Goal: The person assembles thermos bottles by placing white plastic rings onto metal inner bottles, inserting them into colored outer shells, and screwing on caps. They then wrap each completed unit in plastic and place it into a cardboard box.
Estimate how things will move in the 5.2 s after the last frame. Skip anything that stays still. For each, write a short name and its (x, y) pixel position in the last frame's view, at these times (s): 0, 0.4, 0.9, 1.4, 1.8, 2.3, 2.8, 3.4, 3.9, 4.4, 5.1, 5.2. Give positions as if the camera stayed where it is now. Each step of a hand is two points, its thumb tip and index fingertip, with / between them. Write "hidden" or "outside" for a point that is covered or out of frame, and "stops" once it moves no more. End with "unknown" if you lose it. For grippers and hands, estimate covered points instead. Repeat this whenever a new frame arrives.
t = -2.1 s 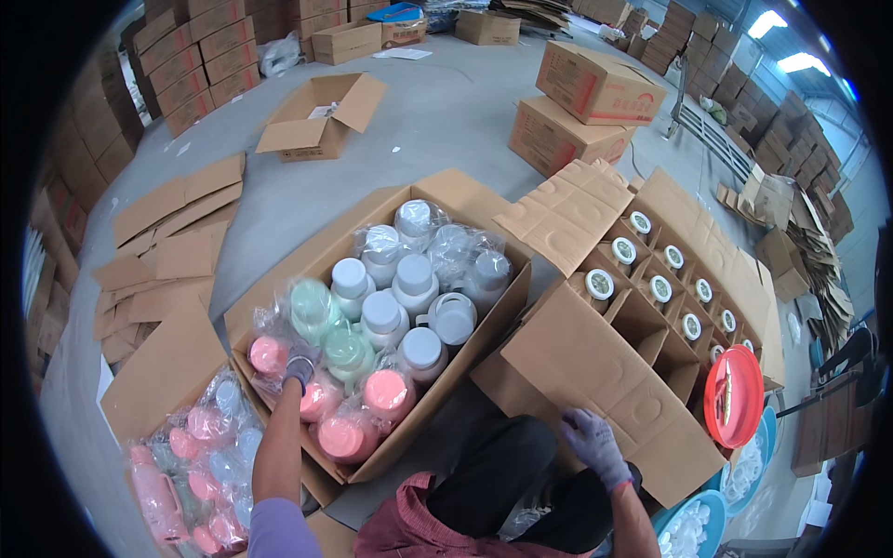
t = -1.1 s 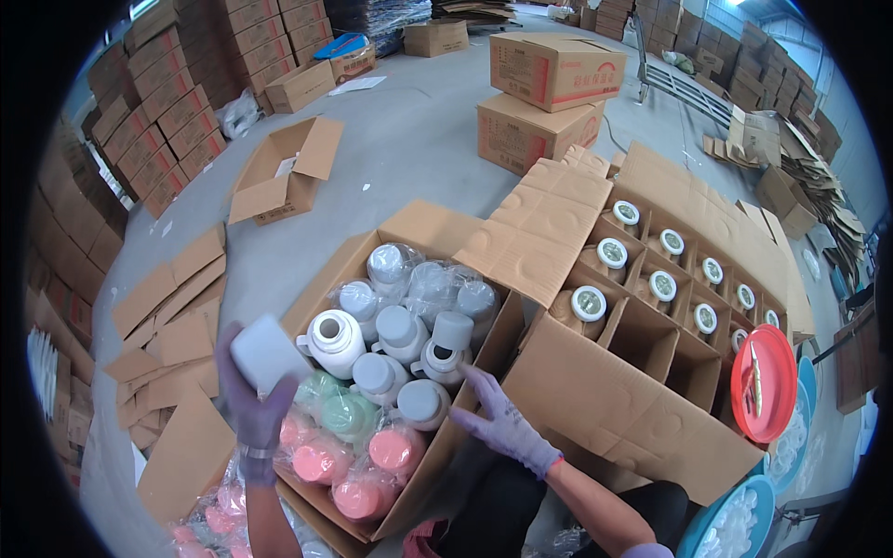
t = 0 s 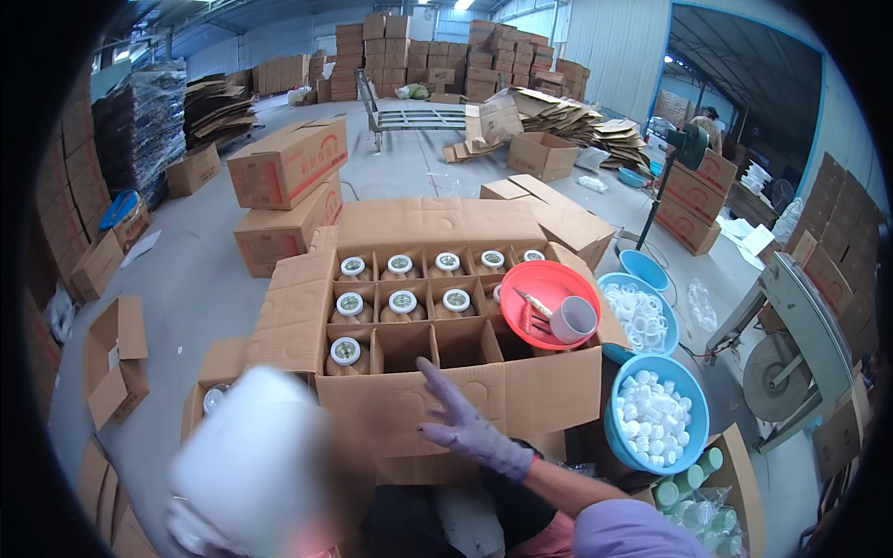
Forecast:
white thermos shell with handle: (251, 460) (466, 535) (489, 527) (508, 523) (500, 523) (486, 521) (486, 521) (486, 521) (486, 521) (511, 538) (510, 524) (518, 524)
round grey thermos base: hidden (453, 507) (448, 505) (458, 512) (470, 503) (385, 449) (351, 446) (318, 428) (331, 445) (380, 512) (478, 498) (486, 501)
silver inner bottle: (346, 356) (346, 356) (346, 356) (346, 356) (346, 356) (346, 356) (346, 356) (341, 344) (422, 440) (483, 507) hidden hidden
left hand: (196, 534)/(191, 515) (423, 499)/(435, 474) (360, 508)/(379, 492) (354, 524)/(376, 502) (475, 552)/(447, 494) (372, 457)/(369, 443) (359, 465)/(336, 451) (297, 446)/(309, 418) (396, 453)/(380, 424) (383, 529)/(398, 509) (478, 518)/(477, 499) (482, 518)/(477, 501)
right hand: (417, 418)/(421, 371) (467, 529)/(470, 516) (510, 487)/(504, 473) (519, 482)/(502, 451) (501, 504)/(473, 481) (418, 484)/(393, 433) (379, 417)/(382, 456) (337, 349)/(328, 311) (483, 509)/(452, 468) (488, 520)/(463, 499) (487, 473)/(467, 479) (483, 470)/(464, 485)

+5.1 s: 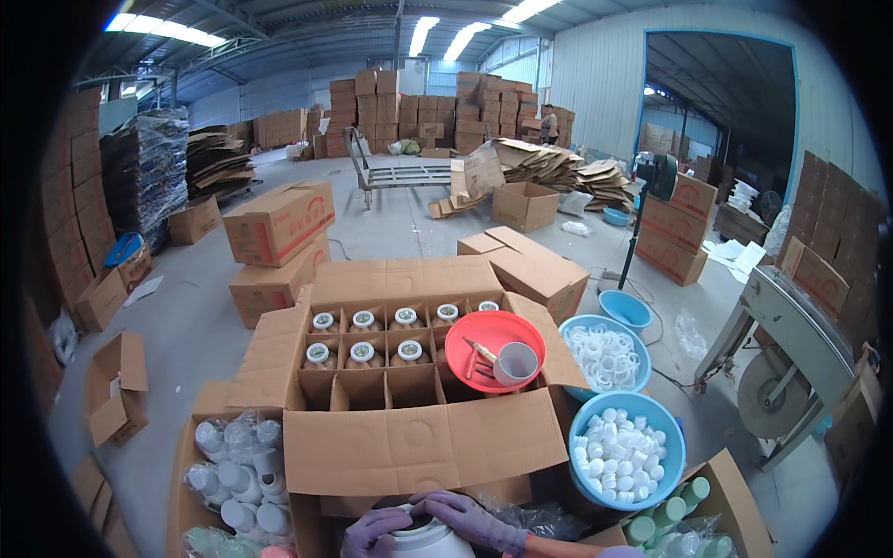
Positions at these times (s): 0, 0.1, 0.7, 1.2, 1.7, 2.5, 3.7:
white thermos shell with handle: (435, 547) (444, 548) (522, 554) (499, 539) (470, 518) (472, 530) outside
round grey thermos base: (416, 523) (423, 527) (554, 523) (545, 508) (533, 489) (510, 483) hidden
left hand: (402, 535)/(410, 523) (410, 538)/(409, 523) outside outside (434, 532)/(439, 521) (421, 540)/(420, 527) outside
right hand: (429, 503)/(414, 509) (427, 501)/(410, 513) (527, 504)/(523, 493) outside (513, 463)/(484, 467) (492, 464)/(479, 458) (569, 462)/(569, 456)

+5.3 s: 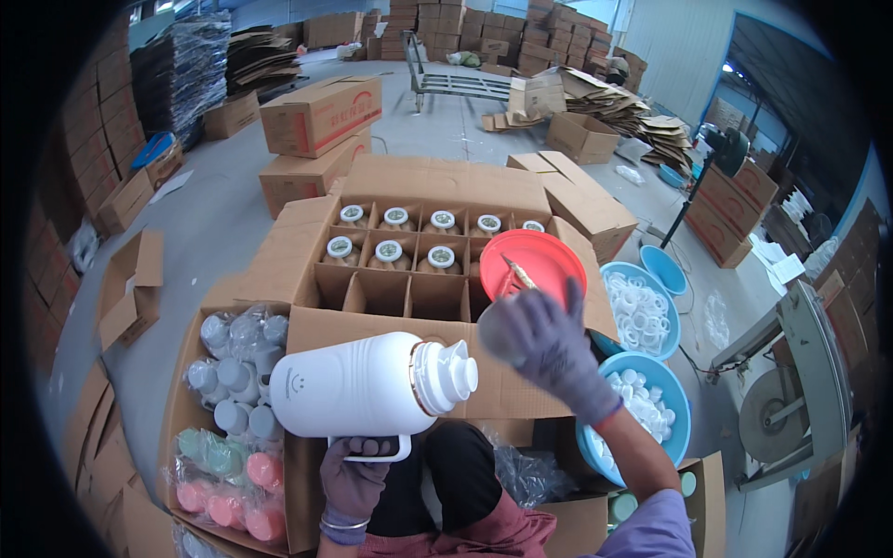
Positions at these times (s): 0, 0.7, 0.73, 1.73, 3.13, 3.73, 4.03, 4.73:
grey cup cap: (505, 331) (428, 402) (432, 402) (425, 434) (420, 448) (429, 455) (453, 437) hidden
white thermos shell with handle: (356, 386) (343, 408) (343, 408) (391, 462) (416, 503) (438, 524) (426, 522) (679, 538)
clear plastic bag: hidden hidden hidden hidden (279, 268) (445, 390) (476, 439) (675, 541)
left hand: (343, 441)/(350, 443) (330, 443)/(337, 442) (335, 446)/(343, 445) (285, 385)/(279, 365) (299, 347)/(263, 306) (365, 498)/(376, 489) (357, 540)/(367, 530) outside
right hand: (513, 349)/(508, 298) (438, 429)/(421, 388) (441, 429)/(423, 388) (434, 425)/(413, 417) (355, 334)/(365, 324) (477, 550)/(484, 540) outside/(452, 554) (677, 541)/(684, 521)

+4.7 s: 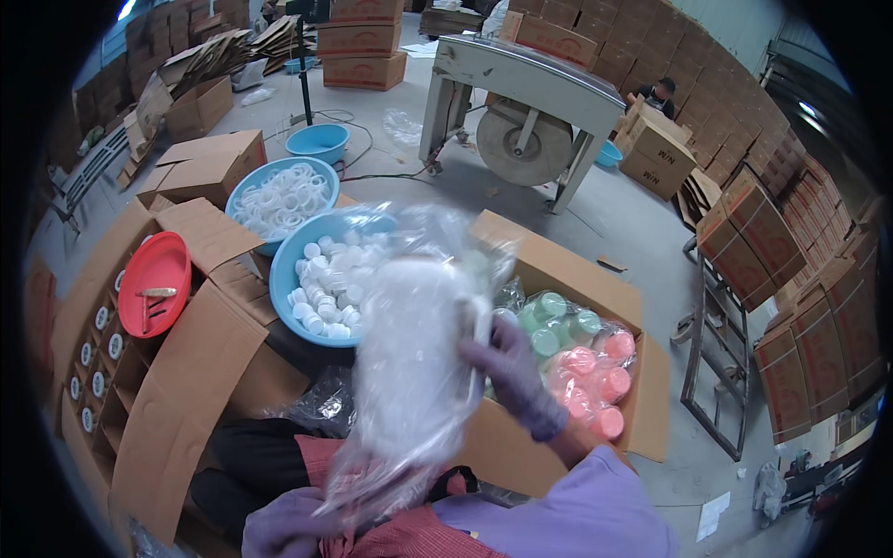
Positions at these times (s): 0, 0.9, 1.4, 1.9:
white thermos shell with handle: (414, 356) (498, 299) stops
clear plastic bag: (414, 363) (505, 294) stops
green cup cap: (426, 343) (426, 343) (446, 313) (396, 278)
green thermos shell: hidden (415, 341) (415, 341) (436, 350)
left hand: (318, 548)/(333, 533) (330, 508)/(338, 495) (333, 502)/(339, 487) (336, 503)/(342, 487)
right hand: (458, 343)/(451, 316) (516, 312)/(525, 304) (441, 327)/(444, 291) (444, 369)/(447, 354)

